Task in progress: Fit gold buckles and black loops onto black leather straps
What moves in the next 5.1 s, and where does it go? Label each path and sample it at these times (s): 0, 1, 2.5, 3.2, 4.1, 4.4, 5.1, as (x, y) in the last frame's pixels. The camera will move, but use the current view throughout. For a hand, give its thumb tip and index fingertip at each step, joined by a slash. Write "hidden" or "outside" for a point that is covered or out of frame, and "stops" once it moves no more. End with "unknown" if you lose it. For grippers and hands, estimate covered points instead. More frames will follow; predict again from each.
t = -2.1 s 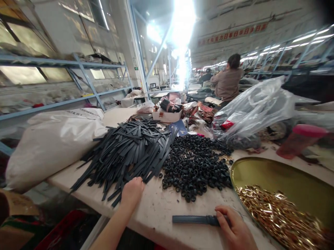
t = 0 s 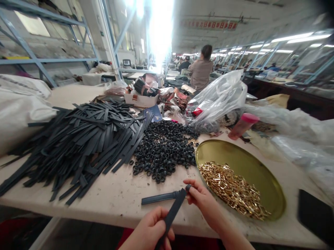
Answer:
black leather strap: (173, 212) (177, 218) (185, 229) (180, 195) (173, 219) (173, 220) (169, 207)
gold buckle: hidden hidden hidden hidden (185, 222) (185, 227) (180, 215)
black loop: (188, 187) (185, 210) (192, 219) hidden hidden hidden hidden
left hand: (169, 226)/(172, 222) (174, 221)/(176, 229) (184, 234)/(183, 220) (183, 193)/(180, 203) (185, 225)/(181, 224) (180, 228)/(180, 230) (177, 210)/(175, 215)
right hand: (188, 187)/(184, 183) (188, 214)/(181, 201) (189, 226)/(183, 219) (204, 178)/(202, 180) (188, 232)/(184, 219) (179, 230)/(182, 231) (176, 227)/(176, 206)

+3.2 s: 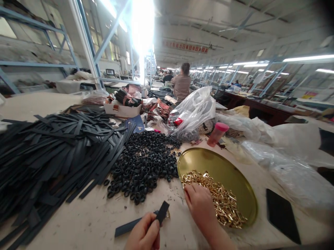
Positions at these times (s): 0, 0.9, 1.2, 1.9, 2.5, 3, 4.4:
black leather strap: (160, 218) outside outside (146, 237) (151, 241) outside outside
gold buckle: hidden outside outside (159, 246) (162, 249) outside outside
left hand: (162, 216)/(159, 228) outside outside (155, 240)/(154, 246) outside/(159, 249) outside outside
right hand: (186, 193)/(184, 194) outside outside outside/(155, 233) outside/(154, 239) outside outside

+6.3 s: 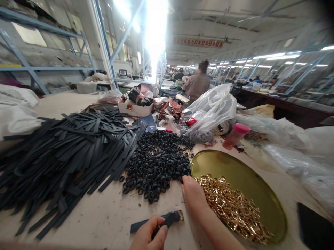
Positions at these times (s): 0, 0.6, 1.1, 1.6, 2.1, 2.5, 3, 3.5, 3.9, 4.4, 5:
black leather strap: (162, 226) (159, 236) (159, 244) (157, 226) (163, 236) outside outside outside outside outside outside
gold buckle: hidden hidden hidden hidden (161, 237) (171, 246) outside outside outside outside outside
black loop: (183, 180) (184, 198) (178, 202) (175, 213) (175, 224) (180, 242) outside outside outside outside outside
left hand: (168, 228)/(167, 232) (162, 238)/(162, 243) (160, 248)/outside (161, 224)/(162, 231) (166, 237)/(168, 249) outside/(178, 249) outside outside outside outside outside
right hand: (185, 185)/(181, 184) (185, 197)/(185, 200) (185, 201)/(179, 200) (173, 211)/(174, 218) (175, 230)/(175, 224) (180, 241)/(174, 235) outside outside outside outside outside

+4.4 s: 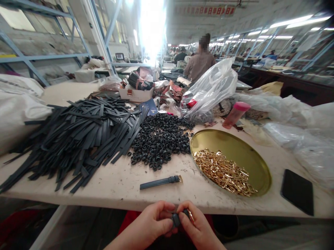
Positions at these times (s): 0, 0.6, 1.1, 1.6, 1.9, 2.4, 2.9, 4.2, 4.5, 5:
black leather strap: (174, 219) (174, 235) (172, 222) (169, 187) (156, 187) stops
black leather strap: hidden hidden hidden hidden hidden (127, 141) (164, 200) (171, 188) (173, 197) (178, 186)
gold buckle: (189, 215) (190, 223) (184, 220) hidden hidden hidden hidden (180, 179) stops
black loop: (176, 220) (176, 232) (175, 221) (172, 187) (169, 183) (173, 182) stops
black loop: hidden hidden hidden hidden hidden hidden (166, 183) (177, 177) (178, 190) hidden
left hand: (175, 226)/(178, 214) (176, 235)/outside (171, 229)/(169, 236) (169, 188)/(168, 198) (151, 165)/(152, 168) (125, 151)/(125, 151) (169, 204)/(170, 205) (171, 192)/(175, 195) (170, 198)/(173, 211) unknown
right hand: (181, 214)/(179, 218) (181, 225)/(176, 221) (178, 224)/(172, 216) (176, 183)/(171, 182) (170, 171)/(168, 174) (175, 168)/(175, 164) (169, 179)/(167, 187) (179, 177)/(178, 181) (178, 192)/(178, 188) (187, 178)/(186, 172)

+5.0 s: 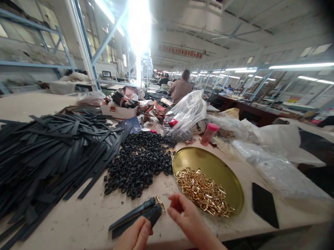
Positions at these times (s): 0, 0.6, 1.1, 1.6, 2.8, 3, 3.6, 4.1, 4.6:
black leather strap: (158, 220) (164, 204) (157, 226) (158, 238) (157, 242) outside (143, 214) (143, 215) (149, 246)
gold buckle: hidden (176, 181) (160, 215) (154, 241) (153, 244) outside hidden hidden (150, 246)
black loop: hidden hidden hidden hidden hidden hidden (156, 174) (153, 207) (160, 239)
right hand: (168, 207)/(167, 200) (178, 181)/(178, 186) (163, 216)/(165, 213) (159, 238)/(160, 245) (160, 243)/(161, 246) outside (158, 175)/(156, 178) (155, 205)/(156, 209) (157, 242)/(152, 241)

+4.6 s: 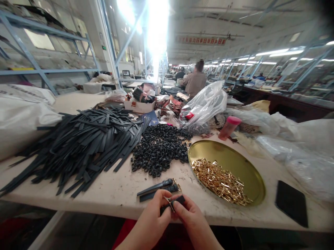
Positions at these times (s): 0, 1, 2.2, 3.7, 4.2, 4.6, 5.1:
black leather strap: (170, 204) (171, 205) (169, 203) (159, 187) stops
black leather strap: hidden hidden hidden (179, 208) (177, 202) (172, 199) (166, 188)
gold buckle: (171, 204) (185, 197) hidden hidden hidden hidden hidden
left hand: (171, 209)/(174, 200) (174, 206)/(175, 203) (173, 206)/(172, 215) (174, 224)/(174, 220) (162, 211)/(158, 213) (171, 189)/(169, 194) (167, 182)/(165, 189)
right hand: (176, 201)/(172, 202) (176, 197)/(178, 193) (174, 201)/(168, 201) (181, 182)/(181, 193) (195, 188)/(197, 194) unknown

